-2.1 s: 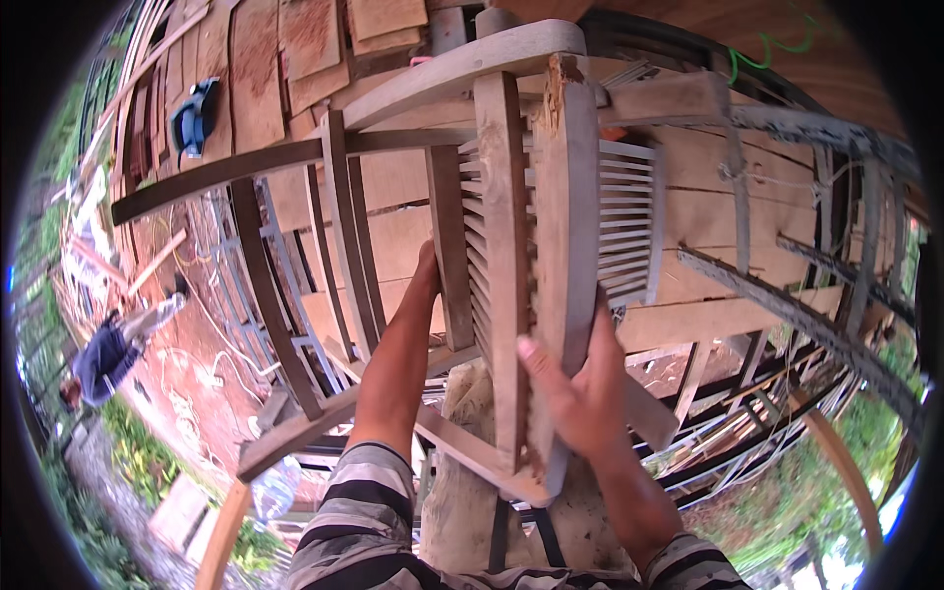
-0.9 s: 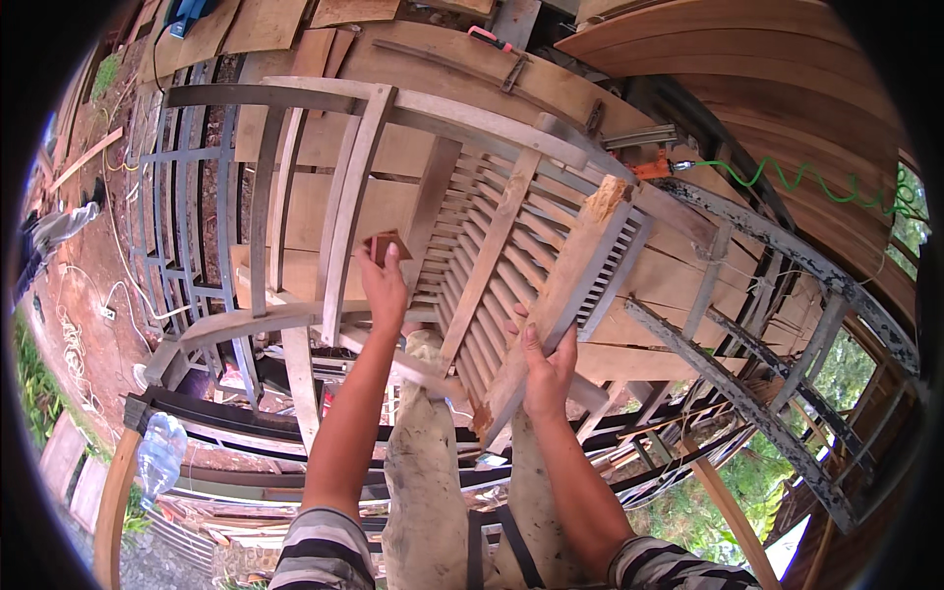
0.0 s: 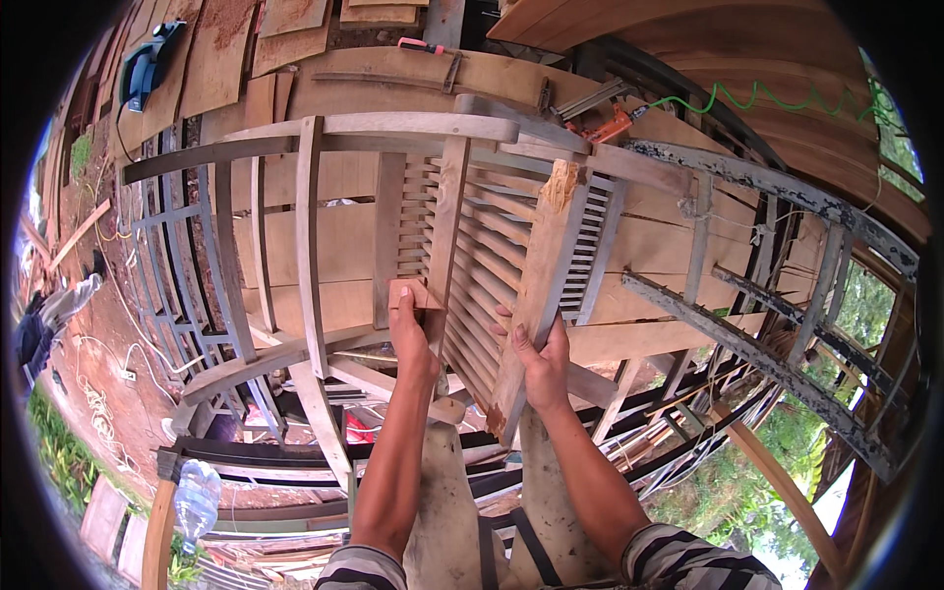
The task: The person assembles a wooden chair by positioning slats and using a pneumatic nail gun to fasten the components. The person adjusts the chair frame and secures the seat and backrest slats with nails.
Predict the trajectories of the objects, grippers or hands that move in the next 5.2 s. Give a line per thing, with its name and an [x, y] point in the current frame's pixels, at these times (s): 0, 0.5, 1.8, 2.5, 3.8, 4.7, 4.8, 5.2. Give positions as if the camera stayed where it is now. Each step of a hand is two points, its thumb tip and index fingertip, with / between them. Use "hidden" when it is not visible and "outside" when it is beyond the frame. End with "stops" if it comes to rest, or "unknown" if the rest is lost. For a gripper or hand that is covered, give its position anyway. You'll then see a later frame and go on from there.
wooden slatted chair: [443, 251] [434, 269] [453, 267] [436, 279] [436, 268] [444, 291] stops
flat reddish-brown wood patch: [415, 294] [401, 340] [386, 371] [436, 351] [456, 341] [390, 236] [389, 241] [381, 260]
left hand: [405, 286]/[415, 281] [388, 335]/[404, 321] [366, 365]/[389, 348] [425, 352]/[438, 336] [456, 342]/[462, 330] [398, 237]/[382, 236] [395, 242]/[378, 241] [374, 260]/[370, 257]
right hand: [517, 324]/[524, 296] [520, 349]/[533, 313] [463, 353]/[482, 320] [515, 362]/[540, 323] [518, 335]/[548, 299] [526, 325]/[557, 295] [523, 325]/[554, 295] [519, 334]/[553, 299]

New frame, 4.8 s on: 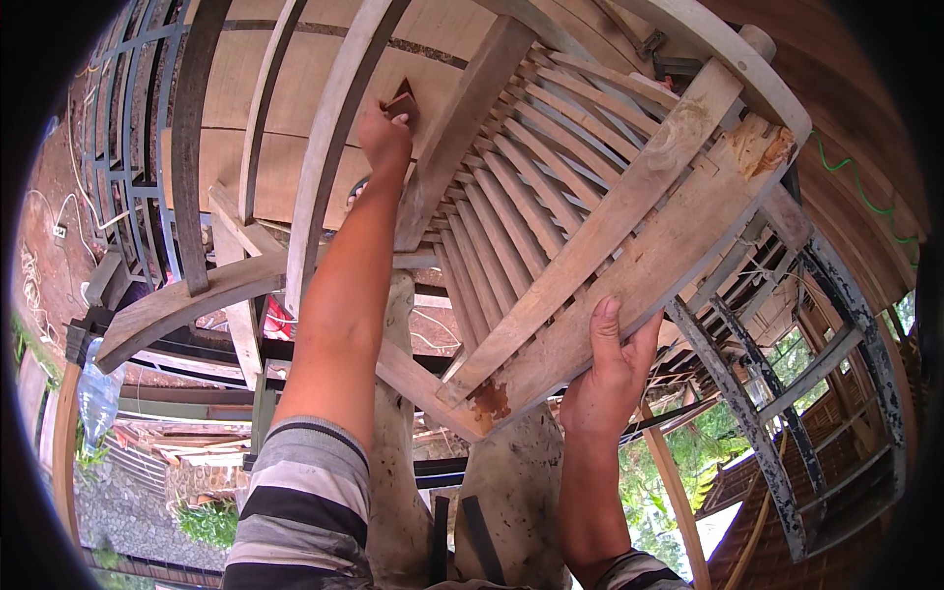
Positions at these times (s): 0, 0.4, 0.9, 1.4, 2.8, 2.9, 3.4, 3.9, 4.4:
wooden slatted chair: [494, 199] [496, 192] [492, 169] [507, 155] [497, 163] stops
flat reddish-brown wood patch: [398, 109] [387, 127] [717, 166] [773, 158] [739, 142] [738, 142] [738, 132] stops
left hand: [406, 113]/[384, 105] [379, 123]/[374, 118] [703, 147]/[692, 125] [762, 193]/[757, 142] [708, 191]/[721, 141] [706, 196]/[721, 146] [696, 170]/[719, 127] [704, 173]/[715, 134] [693, 243]/[711, 128]
right hand: [613, 296]/[640, 266] [610, 309]/[641, 272] [600, 307]/[629, 267] [592, 317]/[610, 277] [556, 317]/[577, 284] [554, 317]/[576, 283] [585, 292]/[607, 248] [591, 291]/[604, 248] [595, 293]/[600, 259]

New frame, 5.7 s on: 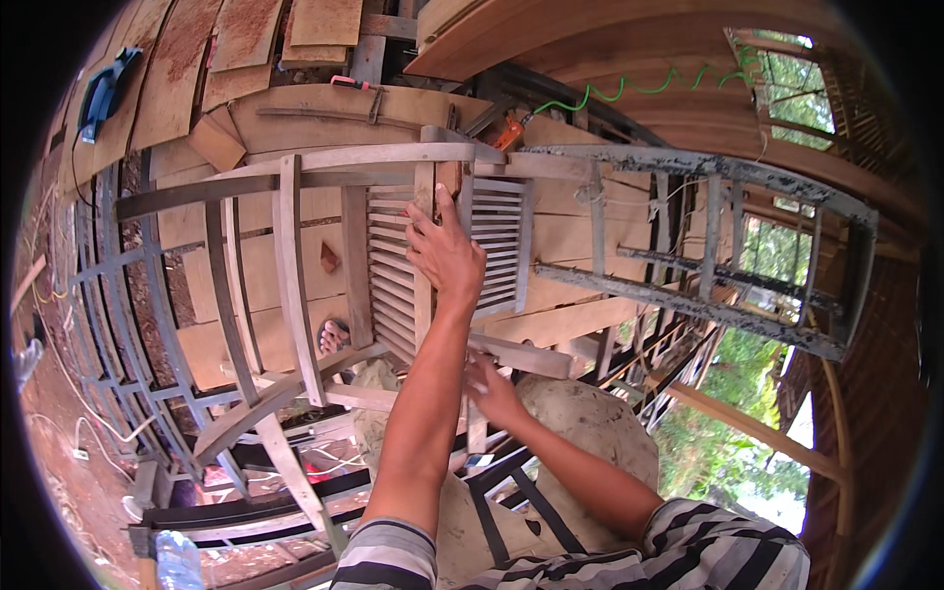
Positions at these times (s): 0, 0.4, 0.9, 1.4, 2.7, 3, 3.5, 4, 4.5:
wooden slatted chair: [391, 265] [388, 263] [386, 261] [386, 259] [388, 287] [383, 285] [394, 255] [405, 225] [390, 253]
orange pneumatic nail gun: [509, 133] [509, 133] [509, 133] [509, 133] [509, 133] [509, 133] [509, 133] [490, 142] [502, 124]
flat reddish-brown wood patch: [448, 177] [453, 172] [432, 187] [443, 173] [453, 176] [450, 177] [442, 189] [423, 213] [436, 195]
left hand: [468, 245]/[440, 186] [469, 237]/[444, 180] [451, 254]/[425, 196] [460, 244]/[435, 185] [436, 193]/[455, 193] [437, 192]/[458, 199] [429, 204]/[446, 201] [415, 221]/[429, 235] [421, 214]/[440, 226]
right hand: [459, 384]/[470, 347] [572, 445]/[566, 415] [466, 189]/[465, 199] [433, 171]/[454, 183] [439, 166]/[465, 170] [442, 168]/[468, 170] [456, 165]/[476, 184] [506, 148]/[484, 136] [520, 127]/[507, 112]

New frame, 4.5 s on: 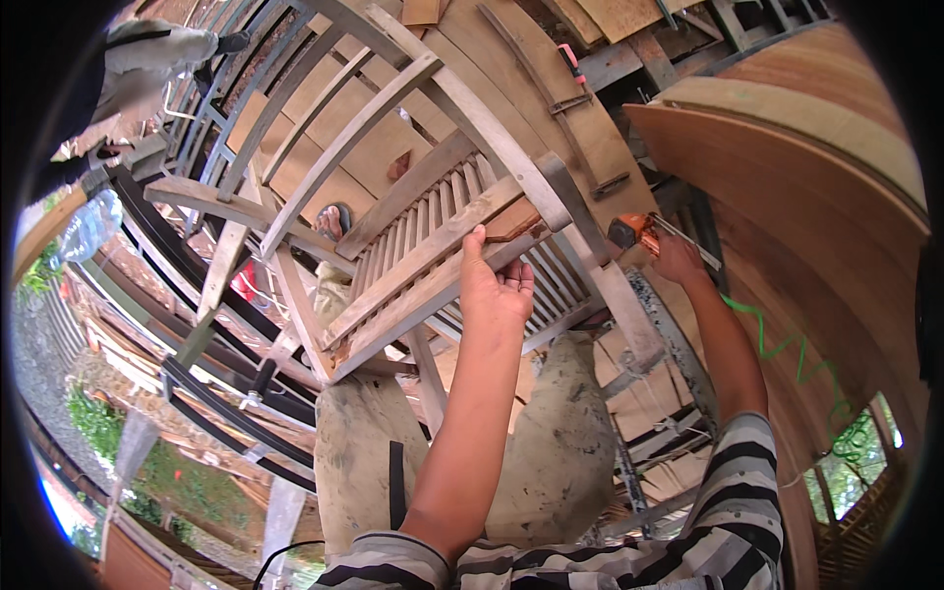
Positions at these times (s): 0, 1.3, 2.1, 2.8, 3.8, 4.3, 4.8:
wooden slatted chair: [420, 221] [406, 240] [407, 236] [409, 237] [413, 241] [407, 240] [402, 242]
orange pneumatic nail gun: [643, 235] [550, 143] [544, 140] [540, 137] [525, 152] [516, 154] [496, 157]
flat reddish-brown wood patch: [510, 223] [464, 229] [464, 227] [467, 226] [457, 234] stops
left hand: [476, 223]/[487, 248] [511, 225]/[527, 237] [516, 228]/[526, 240] [517, 229]/[526, 240] [496, 241]/[515, 258] [453, 271]/[475, 281] [437, 294]/[459, 293]
right hand: [653, 254]/[659, 231] [515, 140]/[573, 186] [503, 133]/[564, 171] [495, 123]/[564, 165] [483, 143]/[546, 183] [476, 152]/[535, 194] [460, 152]/[512, 189]

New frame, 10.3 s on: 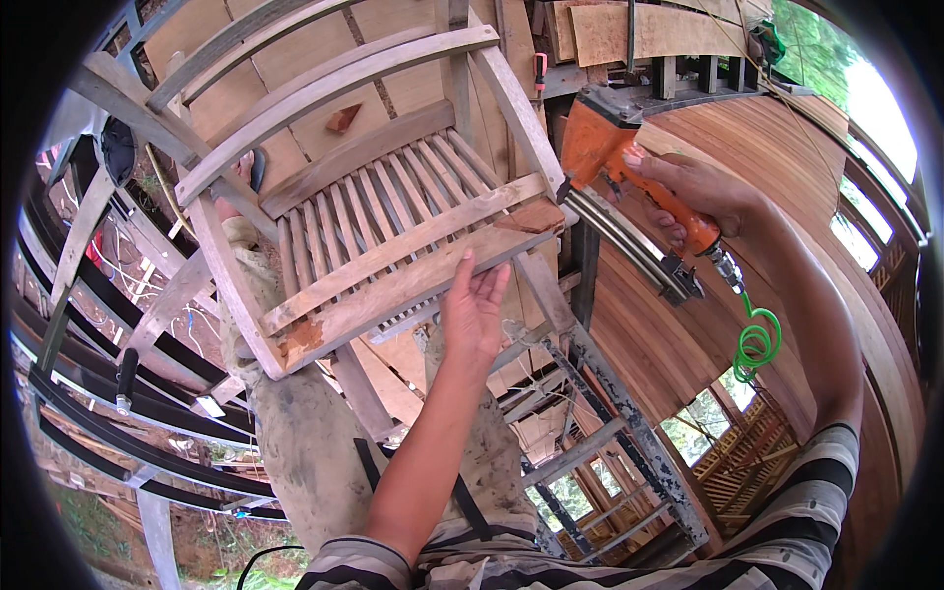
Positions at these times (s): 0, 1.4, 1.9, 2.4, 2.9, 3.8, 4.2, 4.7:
wooden slatted chair: [376, 192] [373, 193] [369, 192] [372, 193] [363, 197] [349, 187] stops
orange pneumatic nail gun: [617, 162] [579, 160] [573, 158] [588, 165] [605, 164] [456, 248] [456, 253] [450, 256]
small dark brown wood wedge: [342, 118] [342, 118] [342, 118] [342, 118] [342, 118] [342, 118] [360, 125] [294, 181]
left hand: [465, 253]/[472, 251] [486, 251]/[485, 253] [455, 273]/[460, 271] [458, 273]/[460, 269] [439, 283]/[445, 278] [325, 170]/[326, 160] [351, 115]/[355, 100] [282, 205]/[283, 189]
right hand: [627, 155]/[634, 194] [585, 149]/[600, 191] [579, 153]/[596, 195] [596, 155]/[610, 203] [622, 155]/[624, 198] [469, 293]/[491, 220] [459, 298]/[492, 220] [457, 299]/[488, 223]

